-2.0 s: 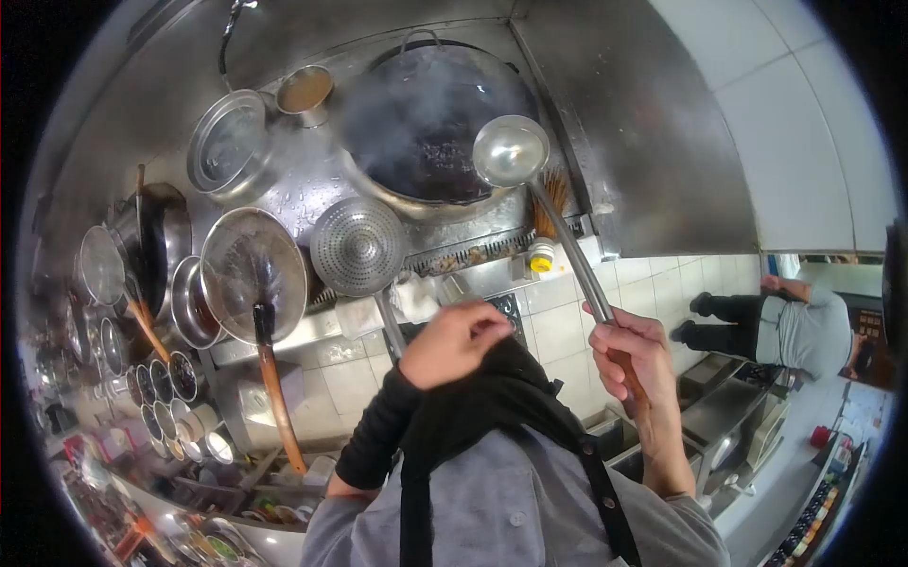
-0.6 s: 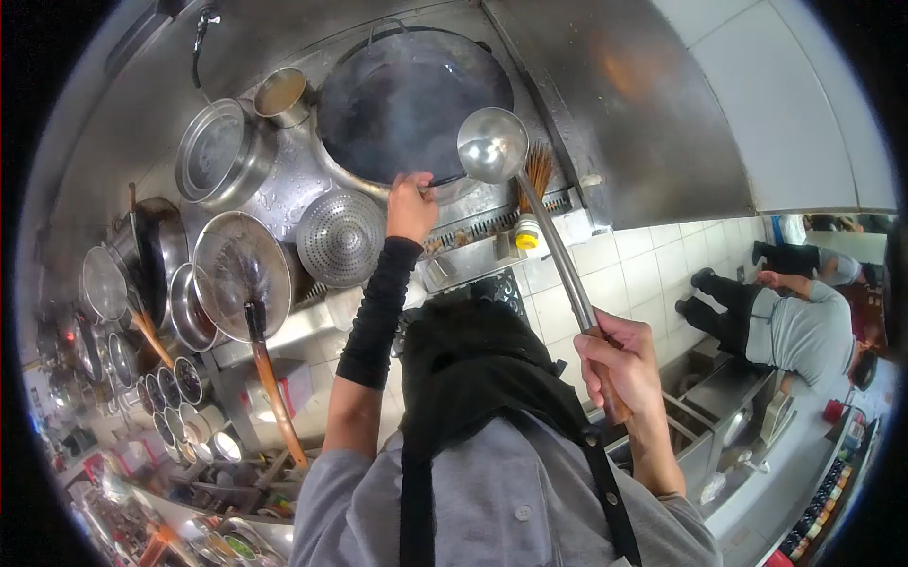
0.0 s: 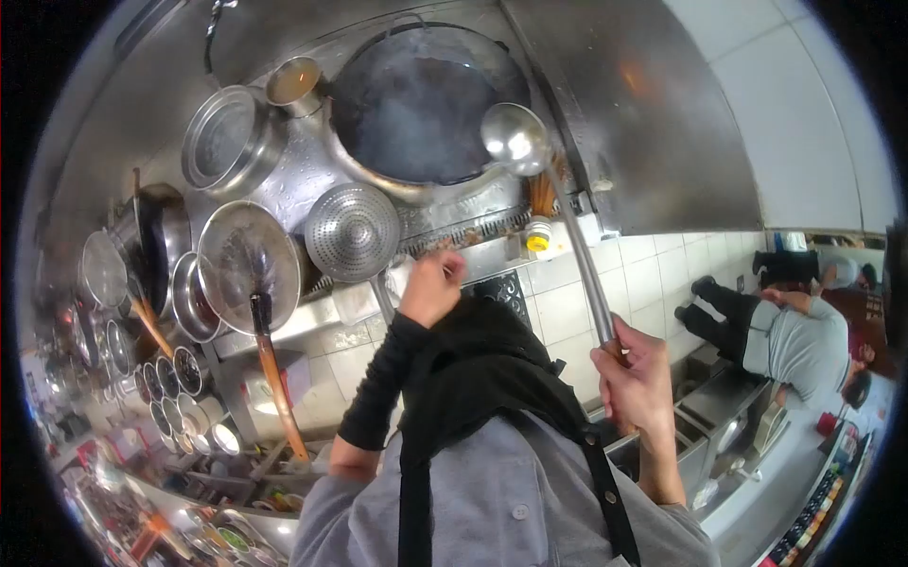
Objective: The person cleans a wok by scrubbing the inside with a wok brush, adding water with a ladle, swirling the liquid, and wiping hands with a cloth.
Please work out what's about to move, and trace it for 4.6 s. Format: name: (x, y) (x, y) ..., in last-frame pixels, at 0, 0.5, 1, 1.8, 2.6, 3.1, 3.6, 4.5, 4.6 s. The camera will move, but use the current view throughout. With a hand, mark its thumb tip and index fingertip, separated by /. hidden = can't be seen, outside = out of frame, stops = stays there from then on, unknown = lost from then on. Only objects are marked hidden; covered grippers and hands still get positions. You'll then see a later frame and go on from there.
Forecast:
long-handled steel ladle: (563, 203) (220, 125) (212, 165) (420, 180) (562, 220) (547, 225) (563, 211) (214, 165) (217, 160)
left hand: (461, 272)/(459, 266) (390, 324)/(385, 317) (333, 351)/(332, 345) (444, 264)/(440, 247) (451, 192)/(446, 171) (459, 189)/(448, 169) (434, 222)/(424, 196) (360, 335)/(351, 317) (359, 335)/(349, 319)
right hand: (596, 355)/(592, 329) (287, 157)/(294, 157) (223, 146)/(228, 149) (509, 266)/(489, 255) (609, 344)/(593, 324) (585, 353)/(584, 358) (587, 348)/(592, 318) (223, 160)/(225, 164) (226, 152)/(228, 150)

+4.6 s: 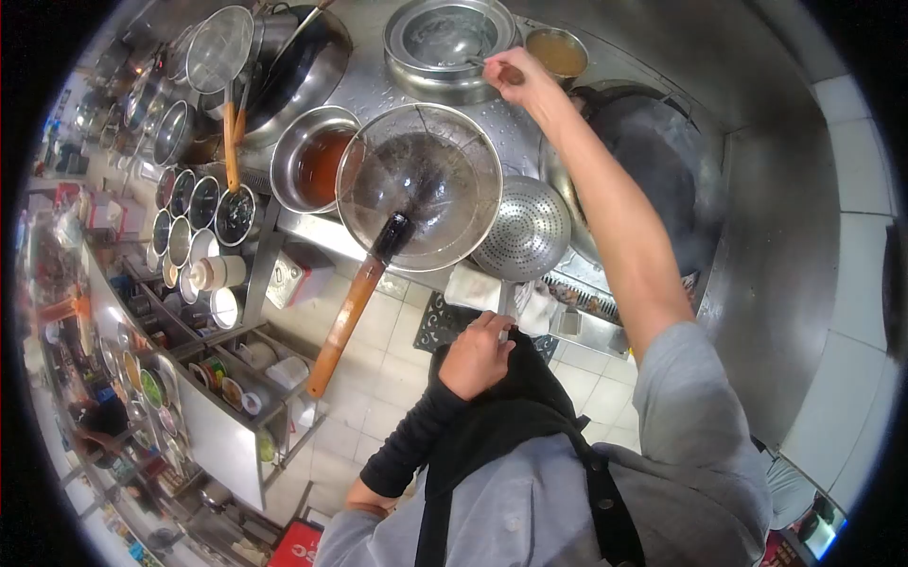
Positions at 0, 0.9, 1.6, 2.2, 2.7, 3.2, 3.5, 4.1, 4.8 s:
long-handled steel ladle: (472, 60) (722, 331) (726, 379) (723, 381) (734, 360) (702, 278) (726, 214) (705, 267) (775, 326)
left hand: (509, 346)/(510, 326) (638, 306)/(641, 288) (644, 283)/(648, 270) (653, 286)/(654, 275) (654, 266)/(655, 259) (600, 300)/(614, 278) (614, 319)/(627, 298) (601, 336)/(620, 315) (608, 354)/(628, 335)
right hand: (488, 63)/(492, 63) (702, 413)/(695, 413) (693, 471)/(688, 461) (682, 477)/(680, 466) (685, 455)/(692, 435) (684, 329)/(680, 333) (743, 271)/(728, 263) (678, 317)/(674, 321) (739, 361)/(734, 370)

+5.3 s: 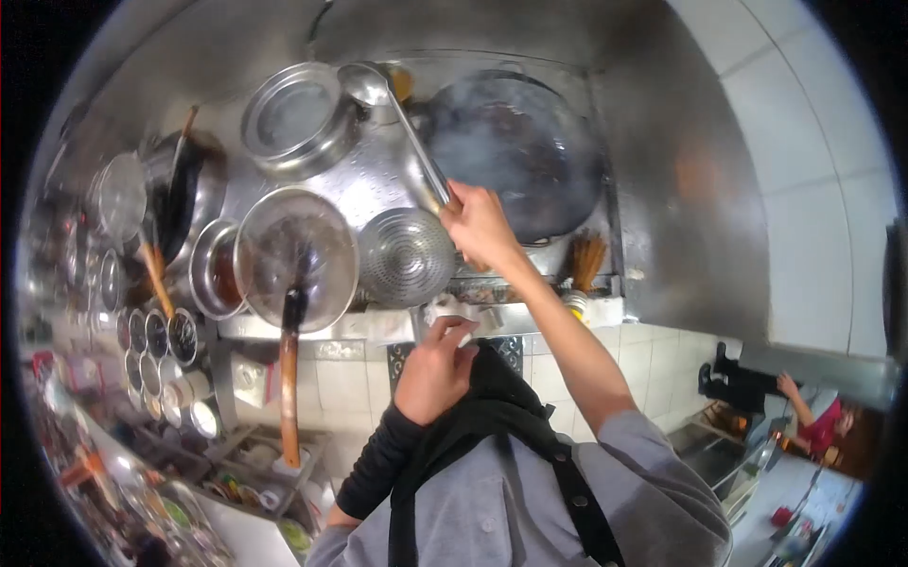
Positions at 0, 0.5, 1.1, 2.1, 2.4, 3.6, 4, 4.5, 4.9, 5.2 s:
long-handled steel ladle: (403, 122) (305, 114) (326, 151) (627, 303) (624, 309) (628, 268) (602, 276) (622, 266) stops
bamboo wok brush: (583, 274) (583, 274) (583, 274) (583, 274) (583, 274) (583, 274) (583, 274) (615, 235) (506, 162) (575, 184)
white cloth: (445, 310) (445, 310) (445, 310) (445, 310) (445, 310) (445, 310) (450, 313) (457, 334) (501, 360) (526, 371)
left hand: (472, 352)/(476, 327) (399, 369)/(396, 351) (414, 358)/(412, 340) (535, 252)/(534, 234) (539, 251)/(535, 241) (455, 281)/(447, 266) (462, 323)/(429, 302) (460, 335)/(447, 314) (493, 363)/(512, 340) (537, 373)/(520, 343)
right hand: (452, 210)/(451, 204) (324, 131)/(329, 140) (361, 164)/(358, 175) (650, 402)/(644, 406) (642, 414)/(638, 418) (610, 360)/(622, 340) (576, 316)/(598, 307) (611, 281)/(625, 262) (517, 180)/(523, 172) (587, 211)/(590, 189)

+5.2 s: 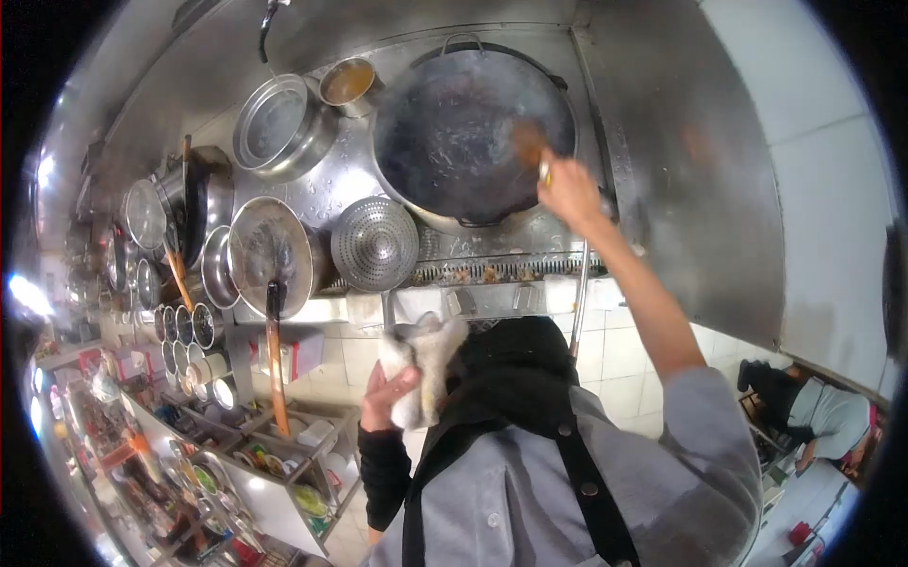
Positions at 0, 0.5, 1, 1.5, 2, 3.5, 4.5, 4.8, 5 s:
bamboo wok brush: (533, 152) (481, 167) (427, 153) (432, 129) (439, 112) (504, 173) (537, 152) (494, 96) (421, 135)
white cloth: (421, 366) (426, 358) (413, 357) (411, 343) (393, 345) (329, 374) (362, 356) (380, 348) (382, 349)
left hand: (413, 371)/(422, 335) (405, 343)/(454, 329) (386, 352)/(425, 332) (392, 332)/(412, 318) (374, 336)/(397, 310) (303, 365)/(337, 340) (334, 335)/(387, 320) (355, 336)/(391, 325) (355, 337)/(392, 326)
right hand: (542, 182)/(546, 156) (488, 193)/(495, 169) (436, 172)/(447, 160) (436, 152)/(448, 139) (439, 137)/(453, 124) (520, 195)/(520, 175) (558, 196)/(564, 162) (498, 133)/(507, 116) (428, 154)/(441, 141)

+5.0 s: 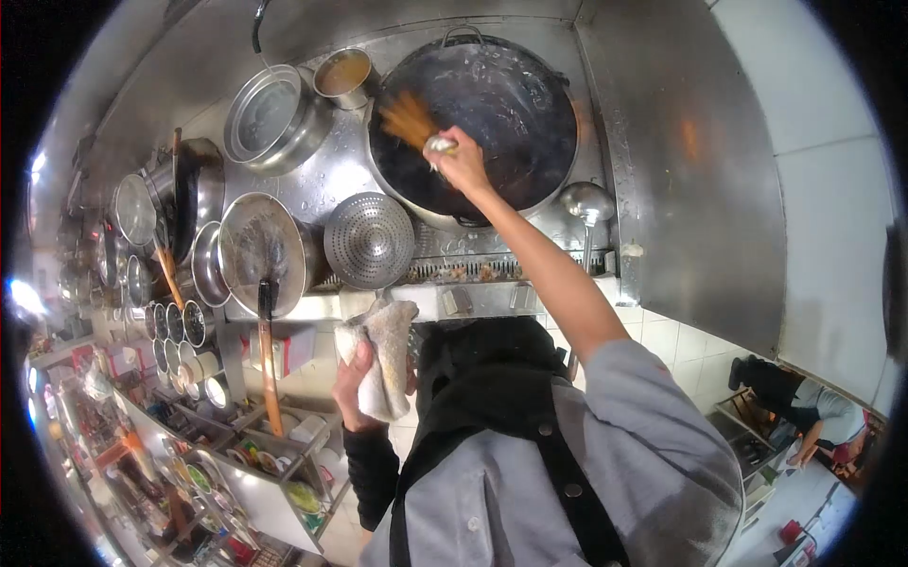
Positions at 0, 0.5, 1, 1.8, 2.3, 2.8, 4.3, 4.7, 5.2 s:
bamboo wok brush: (418, 129) (477, 93) (520, 101) (625, 121) (579, 179) (557, 253) stops
white cloth: (380, 356) (356, 356) (355, 348) (473, 234) (437, 269) (469, 317) (509, 309) (505, 287) (518, 313)
left hand: (353, 344)/(390, 331) (319, 338)/(373, 319) (343, 332)/(360, 326) (471, 204)/(479, 222) (450, 269)/(443, 243) (465, 310)/(463, 291) (469, 324)/(481, 269) (478, 262)/(486, 238) (501, 289)/(493, 252)
right hand: (427, 150)/(440, 136) (478, 121)/(492, 107) (521, 138)/(527, 121) (627, 178)/(645, 151) (591, 231)/(607, 210) (554, 298)/(566, 293) (654, 554)/(661, 555) (515, 340)/(532, 319) (558, 322)/(556, 300)

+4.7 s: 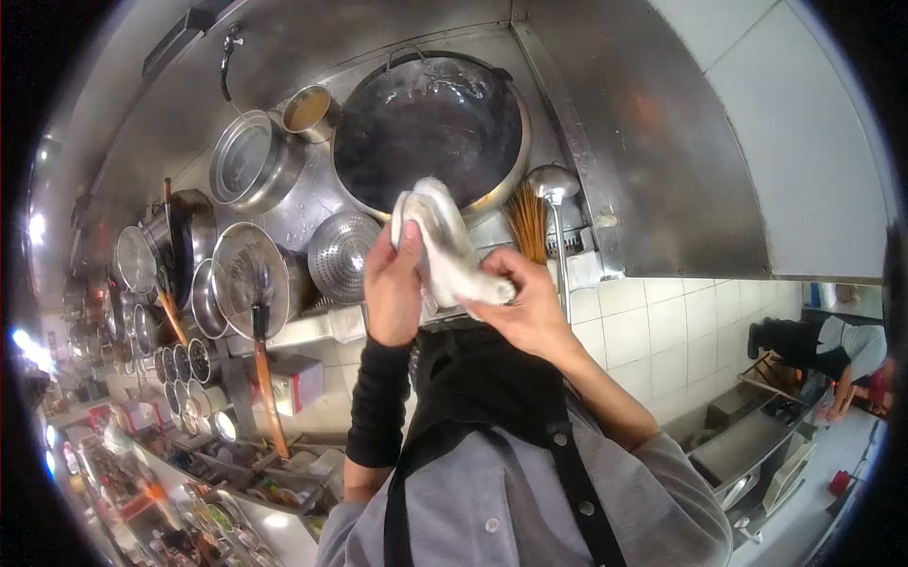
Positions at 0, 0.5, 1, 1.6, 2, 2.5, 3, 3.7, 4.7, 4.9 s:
bamboo wok brush: (529, 231) (529, 231) (529, 231) (529, 231) (529, 231) (529, 231) (529, 231) (566, 204) (438, 207) (440, 204)
white cloth: (444, 248) (461, 270) (402, 279) (236, 129) (245, 124) (238, 157) (366, 245) (436, 234) (366, 230) (369, 224)
left hand: (410, 226)/(421, 208) (432, 244)/(425, 216) (388, 261)/(376, 240) (243, 109)/(240, 116) (251, 107)/(245, 114) (246, 142)/(243, 145) (364, 228)/(381, 234) (450, 243)/(430, 222) (381, 227)/(373, 233) (385, 220)/(372, 227)
right hand: (465, 299)/(479, 276) (507, 276)/(502, 255) (412, 278)/(401, 265) (410, 335)/(405, 324) (401, 337)/(397, 335) (448, 322)/(444, 326) (548, 278)/(561, 274) (549, 277)/(561, 264) (462, 222)/(466, 210) (467, 219)/(471, 207)

